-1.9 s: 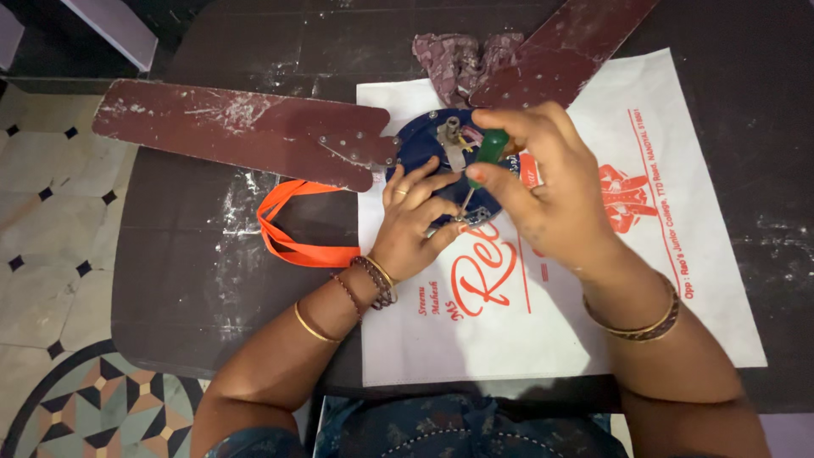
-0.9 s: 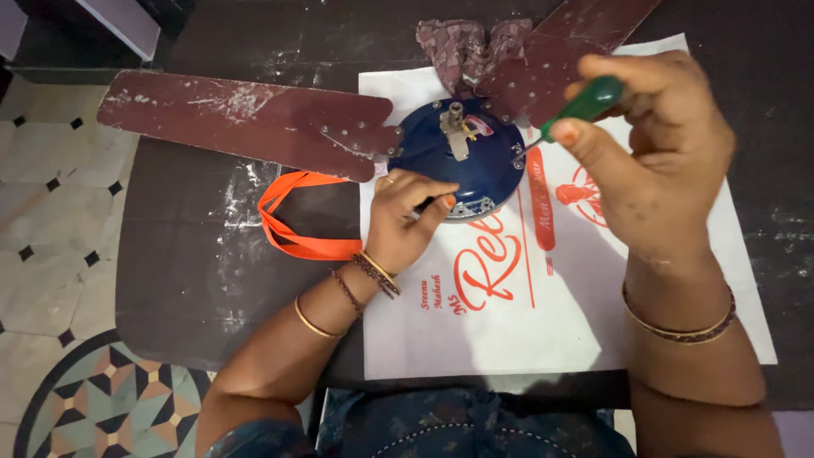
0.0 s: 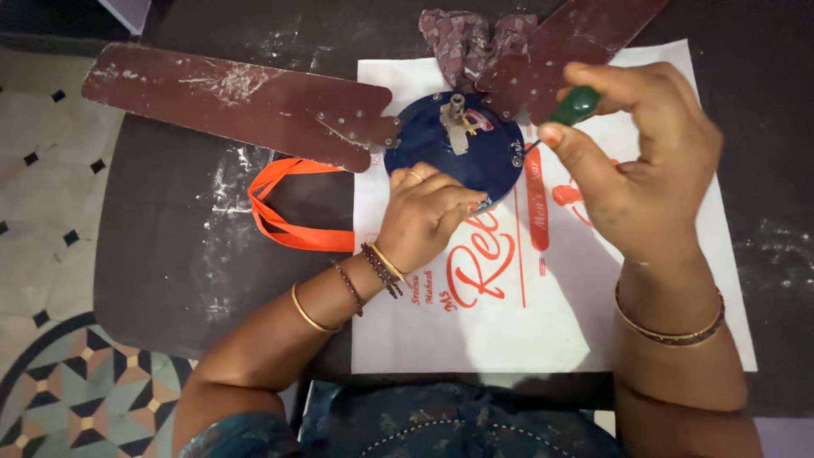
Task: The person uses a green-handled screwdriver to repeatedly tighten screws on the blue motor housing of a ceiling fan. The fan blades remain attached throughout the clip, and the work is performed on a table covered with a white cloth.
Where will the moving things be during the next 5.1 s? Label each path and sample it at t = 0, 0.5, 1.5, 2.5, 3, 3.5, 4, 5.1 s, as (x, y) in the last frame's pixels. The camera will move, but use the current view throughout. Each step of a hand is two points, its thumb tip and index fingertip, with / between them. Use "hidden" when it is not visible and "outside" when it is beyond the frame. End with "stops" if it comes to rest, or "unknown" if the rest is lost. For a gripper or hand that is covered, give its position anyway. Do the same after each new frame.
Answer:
green-handled screwdriver: (560, 120) (558, 112) (641, 102) (635, 120) (675, 110) (621, 103) (558, 134) (530, 150)
left hand: (467, 207)/(477, 201) (478, 197)/(482, 203) (481, 203)/(489, 191) (492, 216)/(493, 202) (488, 213)/(491, 201) (490, 208)/(490, 202) (486, 210)/(485, 205) (475, 203)/(484, 197)
right hand: (544, 129)/(578, 87) (543, 125)/(572, 81) (654, 104)/(717, 40) (647, 118)/(714, 60) (678, 95)/(716, 57) (591, 118)/(640, 54) (550, 148)/(565, 108) (523, 163)/(535, 126)

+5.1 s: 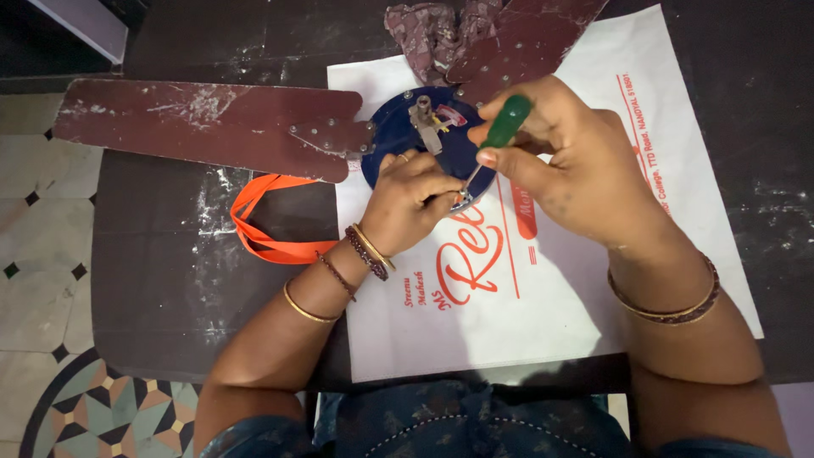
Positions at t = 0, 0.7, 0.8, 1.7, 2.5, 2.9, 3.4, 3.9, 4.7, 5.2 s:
green-handled screwdriver: (493, 140) (492, 144) (490, 144) (488, 137) (496, 136) (500, 126) (534, 119) (522, 126) (524, 127) (515, 136)
left hand: (452, 197)/(460, 191) (454, 198)/(458, 193) (452, 198)/(458, 196) (469, 204)/(461, 195) (469, 202)/(462, 188) (468, 200)/(466, 190) (448, 194)/(471, 172) (460, 198)/(470, 193) (456, 203)/(467, 198) (463, 205)/(469, 193)
right hand: (488, 154)/(496, 115) (487, 158)/(490, 120) (486, 160)/(488, 120) (464, 152)/(475, 87) (489, 145)/(488, 88) (497, 128)/(506, 62) (528, 122)/(548, 68) (510, 130)/(529, 79) (512, 129)/(527, 77) (506, 136)/(526, 89)

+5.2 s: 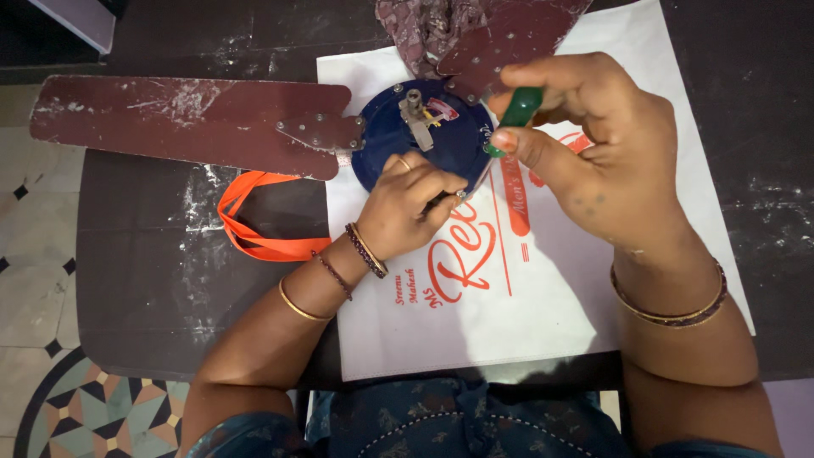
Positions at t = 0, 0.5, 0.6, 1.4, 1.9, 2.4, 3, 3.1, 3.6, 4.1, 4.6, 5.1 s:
green-handled screwdriver: (506, 131) (492, 141) (490, 140) (490, 141) (489, 141) (475, 145) (487, 136) (489, 134) (490, 136) (481, 133) (488, 129) (546, 121)
left hand: (455, 201)/(461, 189) (451, 199)/(466, 168) (451, 200)/(466, 170) (450, 202)/(465, 177) (451, 199)/(459, 187) (452, 203)/(448, 194) (454, 203)/(448, 196) (455, 203)/(449, 194) stops
right hand: (498, 131)/(518, 82) (485, 144)/(501, 91) (492, 148)/(500, 92) (489, 144)/(499, 89) (487, 142)/(500, 95) (472, 155)/(481, 94) (465, 148)/(479, 86) (469, 148)/(496, 77) (484, 143)/(482, 88) (465, 152)/(488, 88) (483, 131)/(504, 68) (549, 117)/(587, 50)

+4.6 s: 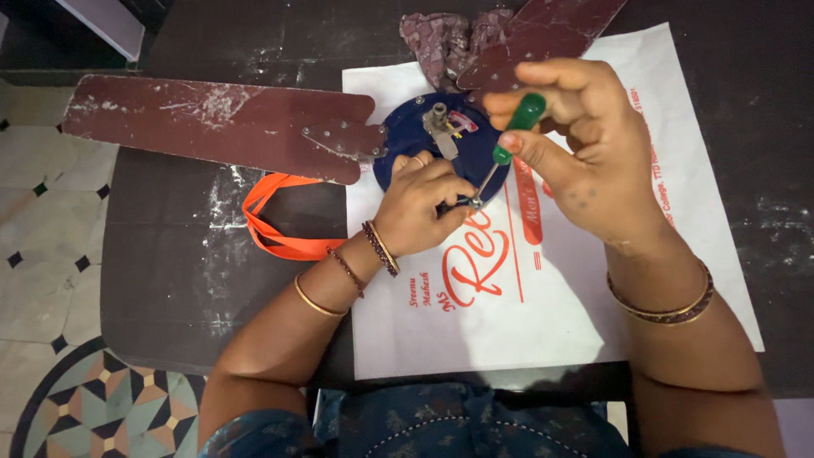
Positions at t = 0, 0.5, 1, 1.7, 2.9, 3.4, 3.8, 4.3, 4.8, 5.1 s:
green-handled screwdriver: (511, 137) (568, 130) (531, 137) (501, 152) (503, 150) (508, 145) (506, 147) stops
left hand: (467, 212)/(467, 199) (464, 205)/(472, 202) (468, 203)/(460, 203) (455, 198)/(448, 203) (456, 199)/(454, 207) (453, 198)/(454, 205) (455, 198)/(454, 204) (453, 198)/(454, 205) (457, 200)/(452, 203) (465, 210)/(463, 198)
right hand: (506, 139)/(530, 81) (571, 127)/(609, 67) (526, 146)/(539, 91) (494, 156)/(497, 108) (503, 148)/(517, 107) (506, 142)/(524, 104) (503, 146)/(520, 106) (503, 144)/(517, 105) (499, 148)/(510, 101) (496, 150)/(510, 106)

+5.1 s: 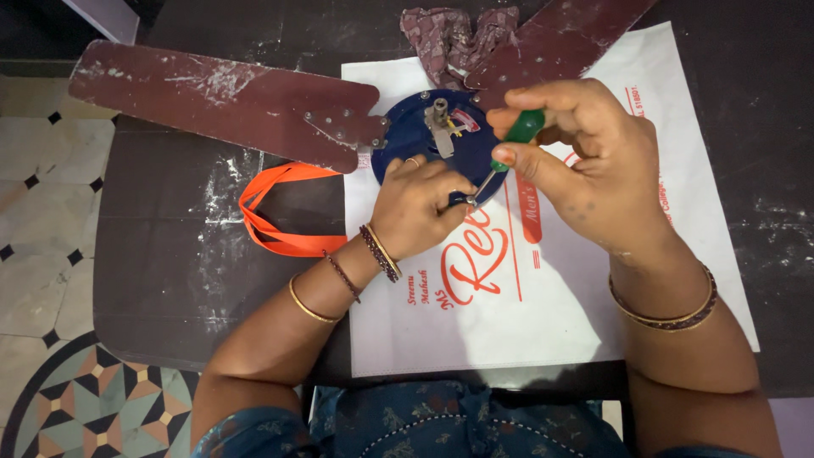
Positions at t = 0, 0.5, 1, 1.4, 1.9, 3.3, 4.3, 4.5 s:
green-handled screwdriver: (510, 148) (512, 145) (517, 141) (528, 141) (528, 139) (509, 137) (587, 125) (556, 150)
left hand: (467, 209)/(466, 198) (469, 211)/(470, 201) (474, 208)/(467, 200) (480, 205)/(473, 197) (484, 202)/(479, 192) (487, 206)/(478, 197) (488, 225)/(484, 197) (476, 213)/(495, 189)
right hand: (504, 149)/(520, 104) (502, 146)/(512, 102) (501, 148)/(510, 109) (500, 143)/(516, 90) (502, 140)/(523, 85) (508, 139)/(526, 86) (598, 103)/(617, 72) (553, 146)/(537, 112)

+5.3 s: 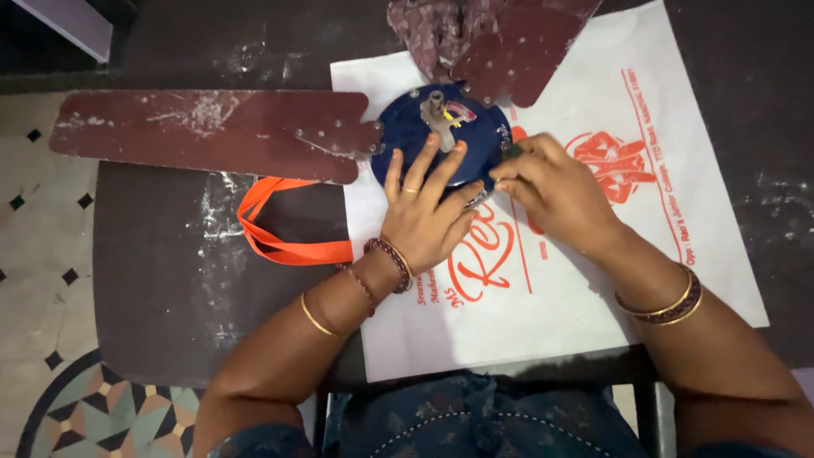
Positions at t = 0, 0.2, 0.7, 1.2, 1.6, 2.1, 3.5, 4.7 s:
green-handled screwdriver: (518, 165) (519, 200) (518, 200) (518, 210) (515, 212) (513, 209) (520, 188) (520, 196)
left hand: (472, 217)/(476, 189) (470, 212)/(472, 173) (468, 210)/(471, 199) (471, 205)/(464, 201) (466, 205)/(463, 198) (469, 209)/(467, 187) (477, 211)/(483, 192) (477, 210)/(474, 202)
right hand: (500, 194)/(496, 177) (488, 205)/(492, 189) (484, 206)/(485, 196) (482, 212)/(477, 197) (476, 214)/(483, 194) (479, 206)/(474, 196) (489, 192)/(497, 186) (485, 205)/(493, 195)

